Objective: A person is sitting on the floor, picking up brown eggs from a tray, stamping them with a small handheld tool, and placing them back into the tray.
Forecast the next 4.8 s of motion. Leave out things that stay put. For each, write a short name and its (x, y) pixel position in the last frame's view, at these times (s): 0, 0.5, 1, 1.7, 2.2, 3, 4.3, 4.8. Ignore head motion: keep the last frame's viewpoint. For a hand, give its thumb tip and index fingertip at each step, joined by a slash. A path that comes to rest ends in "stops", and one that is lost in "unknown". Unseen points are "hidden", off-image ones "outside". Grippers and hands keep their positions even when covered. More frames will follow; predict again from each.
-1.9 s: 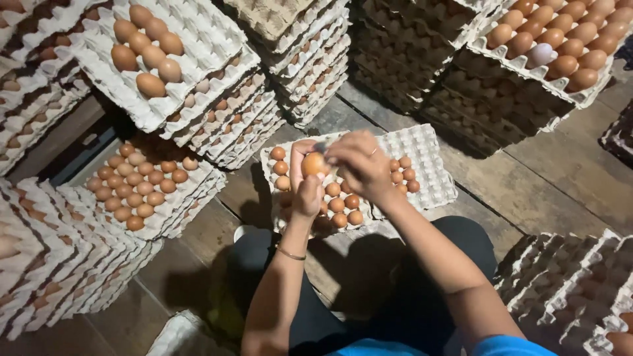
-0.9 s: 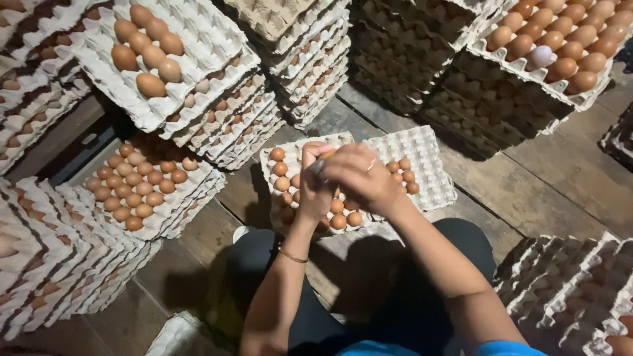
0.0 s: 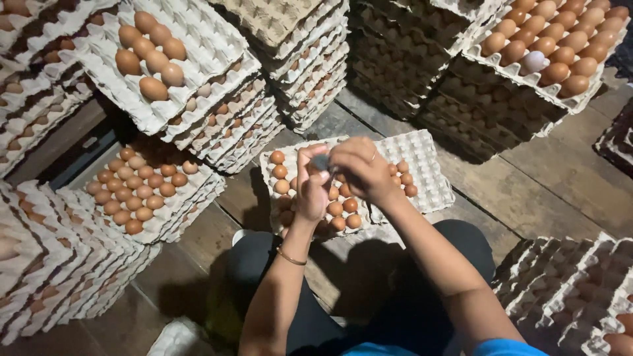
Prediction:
brown egg: (318, 161) (314, 161) (317, 150) (310, 154) hidden hidden (314, 162) (303, 152)
dark gray handheld pad: (320, 161) (345, 136) (359, 142) (310, 166) (311, 169) (311, 170) (363, 128) (320, 157)
left hand: (324, 171)/(322, 152) (311, 166)/(315, 147) (304, 153)/(313, 133) (291, 153)/(306, 149) (306, 157)/(316, 155) (298, 144)/(318, 143) (289, 147)/(314, 142) (285, 146)/(304, 140)
right hand: (334, 189)/(330, 162) (356, 137)/(347, 137) (359, 150)/(371, 124) (320, 185)/(309, 181) (316, 184)/(314, 177) (307, 180)/(302, 148) (369, 123)/(373, 119) (310, 171)/(318, 162)

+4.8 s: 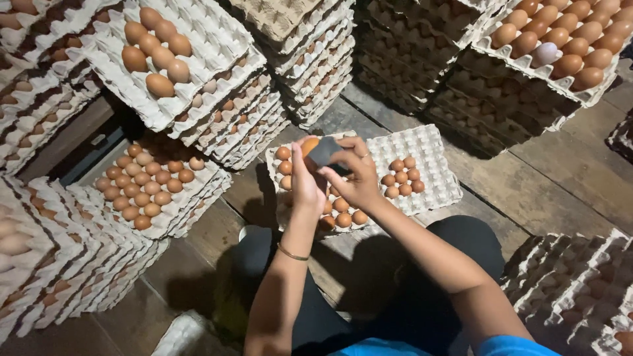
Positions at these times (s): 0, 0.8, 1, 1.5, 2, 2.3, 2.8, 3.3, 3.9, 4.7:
brown egg: (311, 149) (337, 167) (343, 171) (329, 150) (332, 157) (322, 159) (326, 154) (330, 161) (335, 168) (327, 165)
dark gray handheld pad: (327, 154) (339, 162) (368, 138) (352, 153) (355, 151) (342, 166) (343, 166) (344, 163) (357, 152) (347, 162)
left hand: (292, 143)/(311, 136) (316, 139)/(331, 146) (329, 153)/(345, 157) (312, 143)/(326, 138) (322, 148)/(323, 142) (312, 149)/(320, 149) (313, 146)/(323, 143) (317, 138)/(326, 140) (322, 147)/(327, 148) (317, 146)/(325, 143)
right hand: (318, 169)/(326, 160) (322, 163)/(320, 153) (353, 135)/(344, 135) (333, 161)/(327, 122) (348, 138)/(331, 120) (317, 155)/(314, 143) (326, 165)/(329, 141) (324, 156)/(323, 145) (343, 134)/(342, 144) (332, 157)/(334, 153)

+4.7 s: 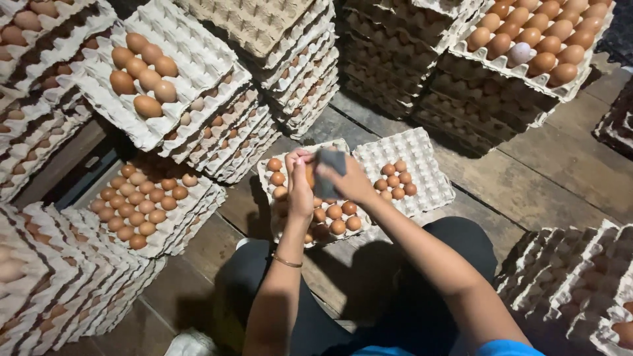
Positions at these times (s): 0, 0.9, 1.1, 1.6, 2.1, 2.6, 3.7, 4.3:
brown egg: (311, 175) (287, 166) (288, 160) (299, 169) (304, 176) (295, 178) (303, 179) (300, 180)
dark gray handheld pad: (329, 171) (332, 159) (319, 175) (332, 159) stops
left hand: (299, 157)/(308, 154) (283, 154)/(301, 147) (284, 153)/(301, 149) (309, 157)/(307, 154) (303, 163)/(306, 159) (301, 162)/(301, 155) (308, 164)/(295, 153) (299, 161)/(292, 150)
right hand: (314, 167)/(316, 163) (330, 145)/(307, 133) (303, 186)/(298, 141) (318, 145)/(318, 157) (323, 144)/(322, 156) (310, 138)/(308, 159) (319, 144)/(309, 163) (319, 151)/(314, 157)

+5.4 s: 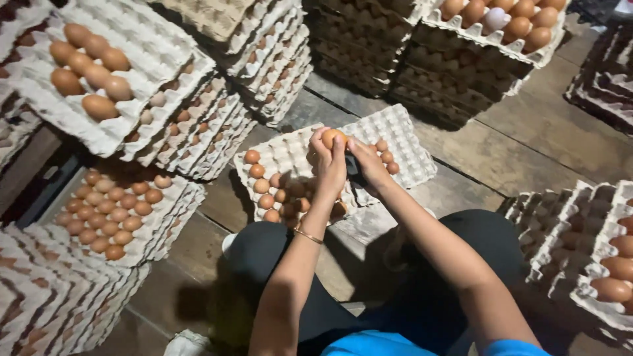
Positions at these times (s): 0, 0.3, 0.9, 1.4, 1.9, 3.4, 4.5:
brown egg: (333, 139) (369, 137) (394, 187) (389, 185) (383, 183) stops
dark gray handheld pad: (352, 166) (379, 161) hidden hidden hidden (298, 167) (314, 154)
brown egg: (252, 156) (252, 156) (252, 156) (252, 156) (245, 157) (293, 156) (306, 150)
left hand: (337, 135)/(327, 130) (359, 139)/(346, 125) (341, 137)/(327, 124) (253, 144)/(240, 137) (199, 182)/(186, 179) (279, 150)/(305, 151) (289, 151)/(310, 142)
right hand: (340, 139)/(335, 135) (369, 143)/(372, 131) (391, 191)/(400, 186) (366, 159)/(368, 153) (242, 156)/(250, 146) (309, 172)/(303, 168) (317, 166)/(314, 163)

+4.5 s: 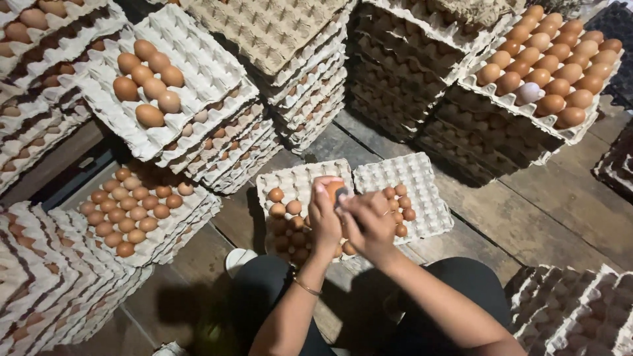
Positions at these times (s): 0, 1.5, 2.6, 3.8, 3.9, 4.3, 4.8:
dark gray handheld pad: (341, 196) (318, 210) (368, 183) (351, 205) stops
brown egg: (333, 191) (312, 195) (318, 192) (329, 204) stops
left hand: (317, 188)/(337, 183) (304, 181)/(312, 199) (305, 183)/(322, 171) (313, 199)/(328, 188) stops
right hand: (342, 208)/(339, 205) (322, 222)/(320, 218) (367, 185)/(374, 157) (331, 218)/(328, 183) (332, 217)/(328, 183) stops

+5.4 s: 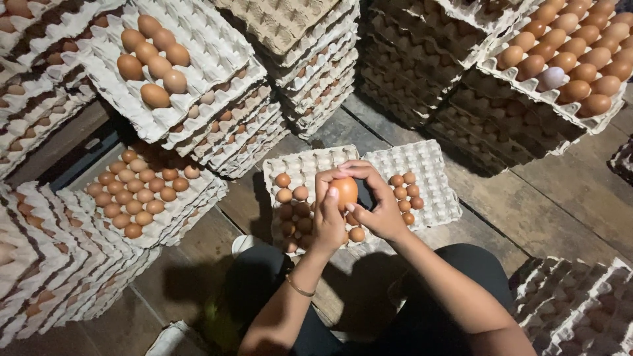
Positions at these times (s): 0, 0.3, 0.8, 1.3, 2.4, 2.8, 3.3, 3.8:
dark gray handheld pad: (364, 193) (364, 192) (369, 186) (367, 190) (352, 182) (356, 178) (359, 179) (385, 176)
brown egg: (343, 192) (343, 190) (343, 186) (345, 189) (342, 198) (335, 199) (331, 206) (329, 187)
left hand: (328, 185)/(339, 174) (328, 185)/(340, 174) (357, 193)/(344, 167) (359, 191)/(348, 171) (354, 202)/(345, 180) (357, 202)/(342, 183) (352, 217)/(331, 189) (312, 184)/(329, 169)
right hand: (346, 203)/(343, 173) (345, 203)/(344, 172) (359, 192)/(351, 159) (352, 194)/(343, 171) (360, 192)/(355, 187) (360, 189)/(354, 189) (369, 183)/(360, 183) (388, 190)/(397, 170)

